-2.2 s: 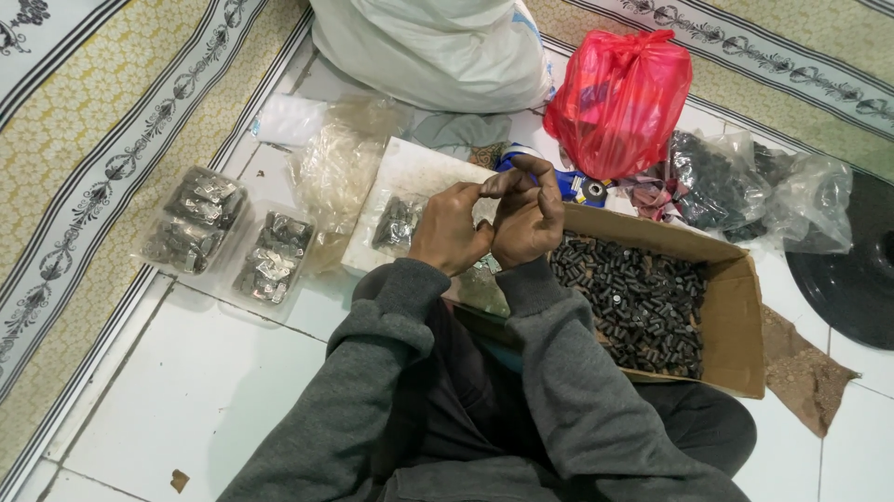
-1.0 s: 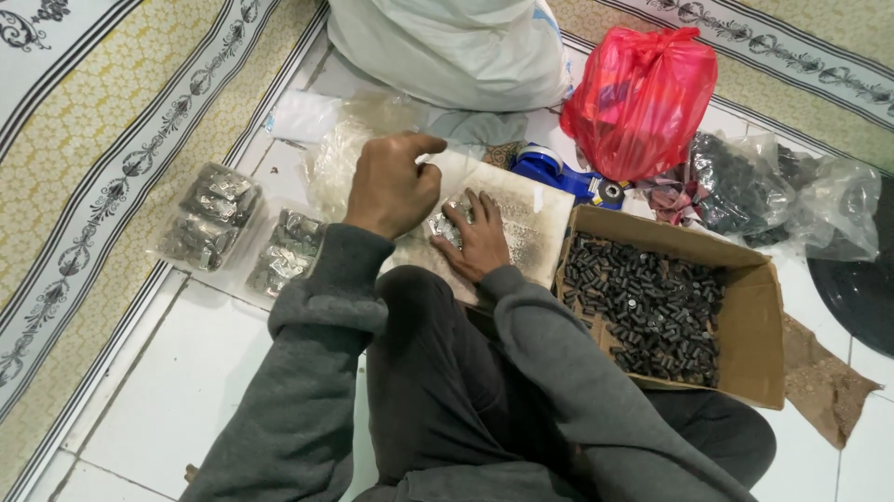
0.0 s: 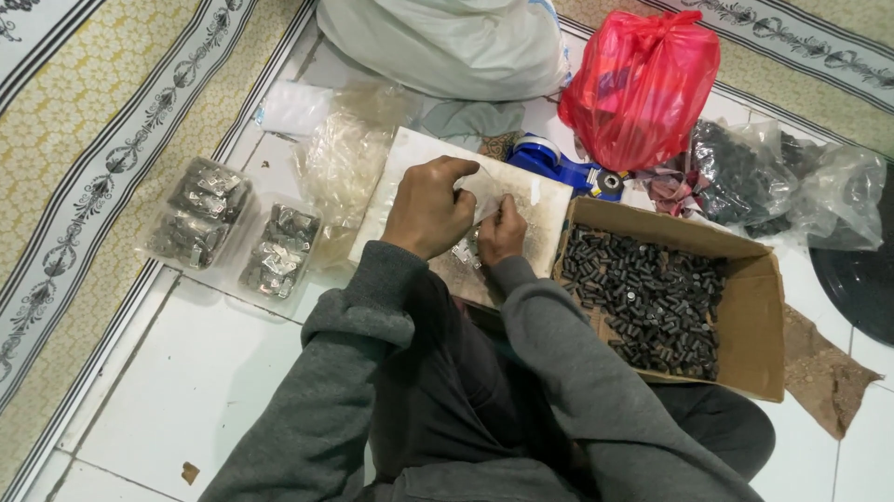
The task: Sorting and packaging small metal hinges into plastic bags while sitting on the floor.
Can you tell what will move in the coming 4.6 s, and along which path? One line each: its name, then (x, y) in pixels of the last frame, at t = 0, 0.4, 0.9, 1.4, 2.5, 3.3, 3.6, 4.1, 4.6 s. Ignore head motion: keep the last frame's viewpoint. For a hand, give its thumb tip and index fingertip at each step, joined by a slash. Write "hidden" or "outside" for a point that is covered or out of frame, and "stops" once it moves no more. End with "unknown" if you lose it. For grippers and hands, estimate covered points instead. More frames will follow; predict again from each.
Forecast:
clear plastic bag: (478, 191) (484, 192) (496, 199) (507, 203) (496, 201) stops
bunch of small metal hinges: (483, 234) (499, 227) (527, 220) (575, 203) (532, 191) (528, 190) (525, 193) (513, 201) (490, 249)
left hand: (460, 190)/(480, 167) (464, 192)/(482, 169) (478, 201)/(493, 176) (492, 212)/(503, 177) (494, 218)/(502, 179) (494, 216)/(501, 179) (496, 215)/(503, 177) (493, 214)/(497, 178) (493, 214)/(496, 179)
right hand: (494, 210)/(492, 213) (512, 185)/(509, 211) (536, 188)/(535, 211) (592, 149)/(582, 176) (538, 150)/(532, 159) (543, 143)/(527, 168) (531, 166)/(526, 160) (523, 187)/(525, 166) (541, 184)/(515, 170)

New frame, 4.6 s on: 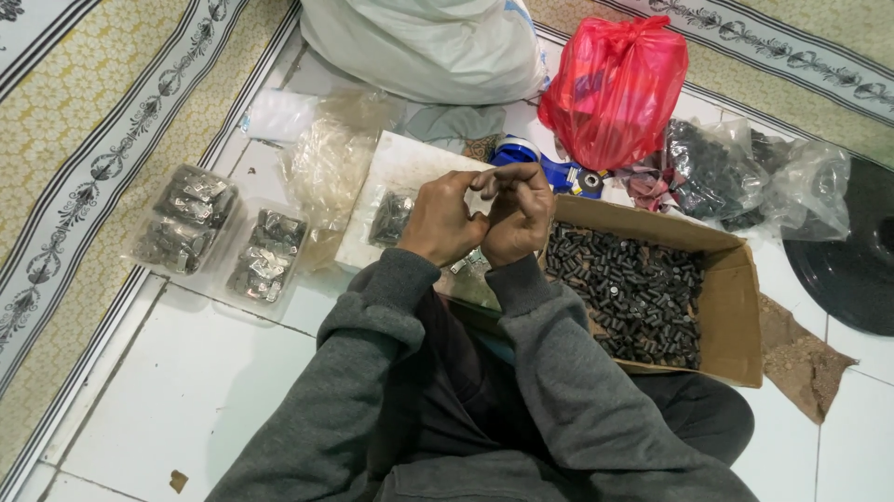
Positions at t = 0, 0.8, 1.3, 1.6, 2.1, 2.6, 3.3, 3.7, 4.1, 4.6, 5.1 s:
clear plastic bag: (478, 204) (458, 189) (423, 166) (418, 170) (445, 176) (476, 195) (492, 208) (489, 202) stops
bunch of small metal hinges: (472, 259) (472, 259) (472, 259) (442, 220) (463, 227) (493, 224) (524, 217) (542, 193) (510, 190) (502, 204) (470, 247)
left hand: (478, 217)/(480, 182) (454, 204)/(455, 166) (414, 179)/(417, 139) (408, 181)/(411, 142) (438, 192)/(443, 155) (465, 207)/(473, 172) (480, 220)/(498, 188) (480, 216)/(493, 177) (481, 215)/(489, 171) stops
right hand: (522, 186)/(497, 173) (498, 243)/(502, 236) (458, 289)/(499, 229) (415, 242)/(441, 196) (445, 224)/(458, 227) (508, 187)/(504, 214) (543, 174)/(539, 204) (569, 145)/(568, 180) (517, 157)/(530, 186) (523, 178)/(523, 177) (525, 192)/(515, 182)

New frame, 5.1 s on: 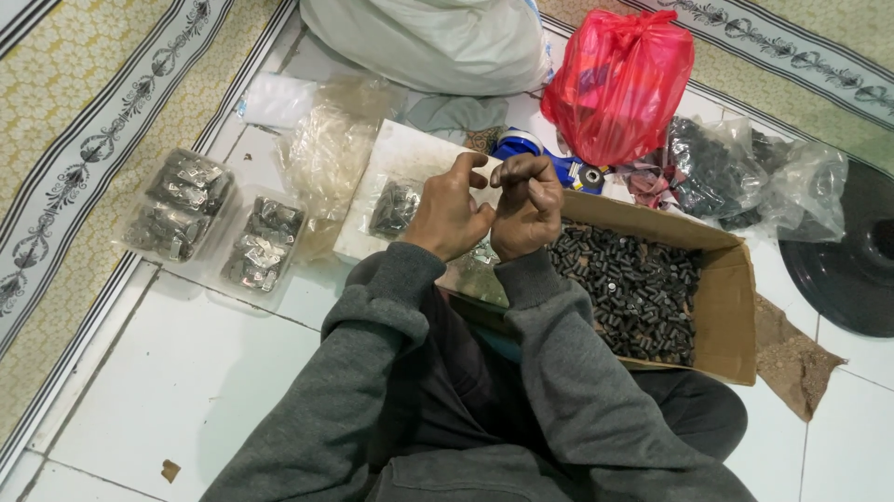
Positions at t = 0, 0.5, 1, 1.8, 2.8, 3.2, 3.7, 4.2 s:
clear plastic bag: (485, 195) (481, 192) (437, 180) (420, 156) (477, 191) (487, 200) stops
bunch of small metal hinges: (482, 254) (482, 254) (482, 254) (441, 203) (483, 223) (490, 234) (520, 208) (525, 198)
left hand: (484, 207)/(486, 162) (481, 199)/(480, 157) (426, 172)/(443, 171) (401, 145)/(416, 131) (466, 183)/(475, 172) (487, 205)/(490, 182) (479, 211)/(492, 182) (488, 211)/(491, 174)
right hand: (529, 188)/(519, 177) (547, 188)/(525, 179) (479, 247)/(507, 209) (428, 218)/(432, 212) (462, 224)/(472, 226) (465, 227)/(479, 224) (543, 168)/(529, 193) (555, 132)/(540, 168)

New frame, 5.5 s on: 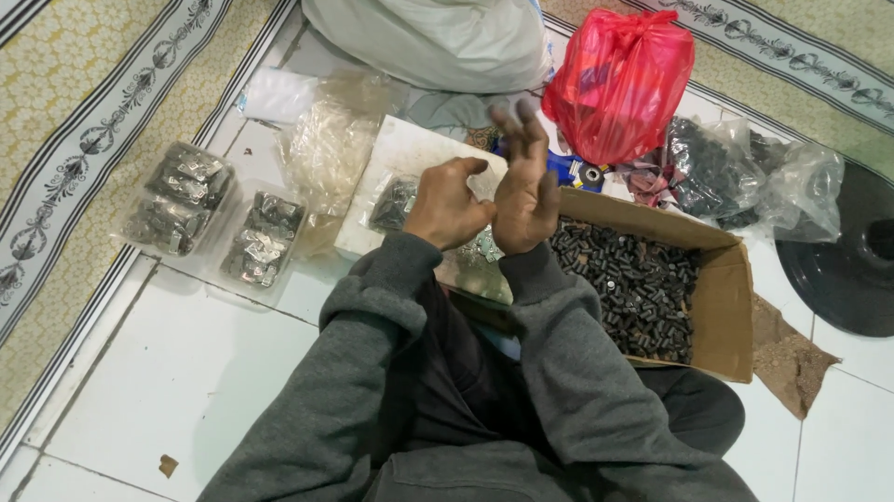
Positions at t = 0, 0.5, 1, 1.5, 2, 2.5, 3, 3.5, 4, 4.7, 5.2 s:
clear plastic bag: (485, 187) (388, 151) (441, 149) (479, 182) (479, 187) (486, 191) (489, 196) (491, 200) (485, 194) stops
bunch of small metal hinges: (481, 247) (481, 247) (471, 224) (482, 225) (487, 229) (506, 220) (511, 212) (549, 192) (505, 183) (498, 189) (508, 198)
left hand: (488, 203)/(485, 165) (373, 124)/(380, 96) (452, 160)/(446, 132) (473, 193)/(475, 163) (474, 197)/(476, 166) (480, 205)/(484, 173) (482, 208)/(488, 178) (483, 212)/(496, 180) (498, 211)/(501, 176) (495, 213)/(494, 175) (491, 209)/(492, 172)
right hand: (555, 166)/(520, 96) (409, 229)/(405, 214) (483, 244)/(489, 222) (462, 234)/(474, 219) (459, 224)/(473, 228) (505, 174)/(506, 207) (525, 172)/(515, 196) (581, 131)/(572, 165) (513, 147)/(517, 173) (519, 153)/(522, 174) (541, 178)/(526, 175)

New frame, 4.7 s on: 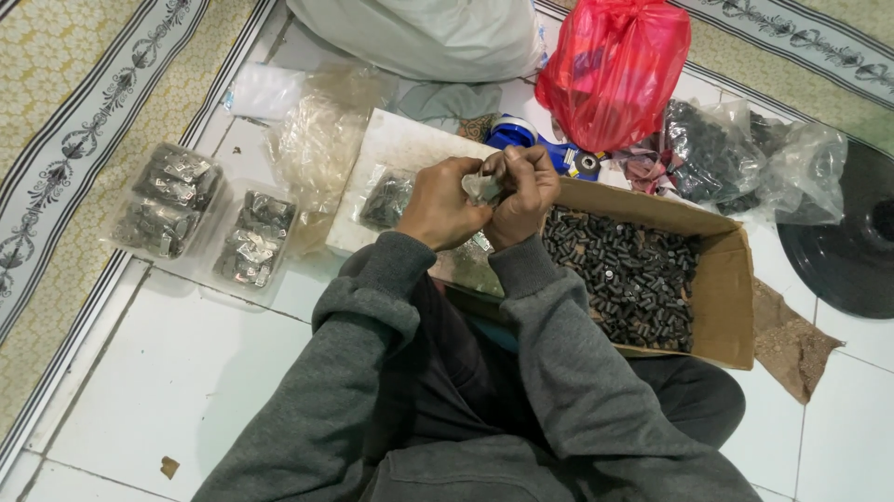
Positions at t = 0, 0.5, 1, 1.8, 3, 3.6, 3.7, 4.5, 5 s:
clear plastic bag: (478, 188) (477, 188) (477, 189) (463, 172) (472, 182) (487, 190) (490, 191) (481, 184) (482, 184)
bunch of small metal hinges: (487, 183) (498, 192) (496, 194) (484, 231) (487, 228) (510, 216) (520, 211) (491, 178) (492, 231)
left hand: (486, 207)/(485, 168) (482, 204)/(482, 165) (488, 208)/(484, 166) (469, 188)/(471, 152) (470, 196)/(475, 164) (480, 204)/(485, 170) (486, 206)/(489, 173) (502, 201)/(486, 162) (484, 191)/(487, 168)
right hand: (507, 145)/(511, 166) (530, 170)/(516, 168) (566, 168)/(503, 146) (538, 130)/(524, 130) (474, 236)/(476, 222) (497, 212)/(505, 199) (505, 206)/(513, 194) (488, 196)/(486, 179) (487, 194)/(491, 182)

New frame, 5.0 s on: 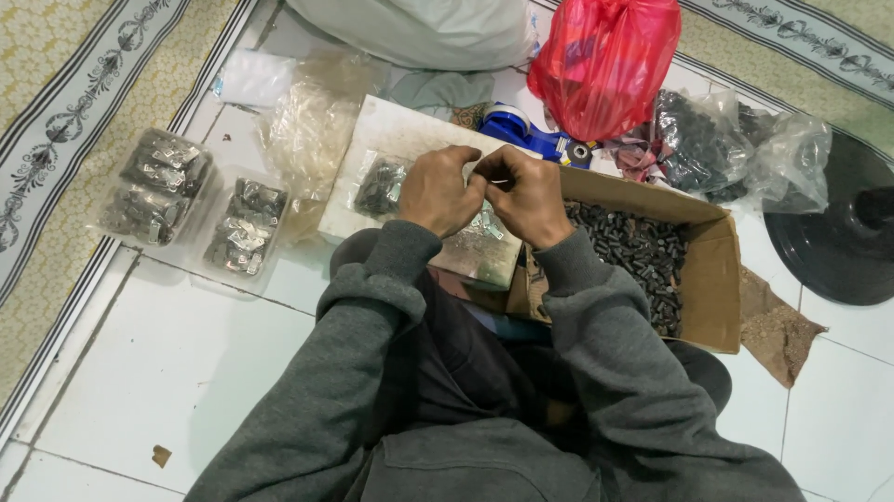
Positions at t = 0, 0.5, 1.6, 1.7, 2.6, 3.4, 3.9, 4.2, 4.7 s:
clear plastic bag: (472, 170) (456, 158) (460, 165) (461, 166) (462, 170) (453, 158) (455, 168) (456, 170) (463, 173)
bunch of small metal hinges: (485, 222) (485, 222) (482, 212) (485, 206) (468, 163) (477, 212) (479, 218) (489, 220) (507, 199)
left hand: (474, 176)/(477, 154) (447, 163)/(454, 139) (453, 174)/(460, 150) (452, 173)/(460, 151) (463, 184)/(464, 151) (453, 175)/(452, 142) (453, 183)/(455, 151) (455, 187)/(456, 154) (462, 186)/(465, 154)
right hand: (477, 180)/(480, 167) (496, 230)/(504, 219) (481, 210)/(480, 201) (486, 207)/(486, 197) (474, 175)/(467, 151) (503, 167)/(499, 153) (481, 231)/(474, 226) (486, 226)/(483, 209) (500, 195)/(507, 181)

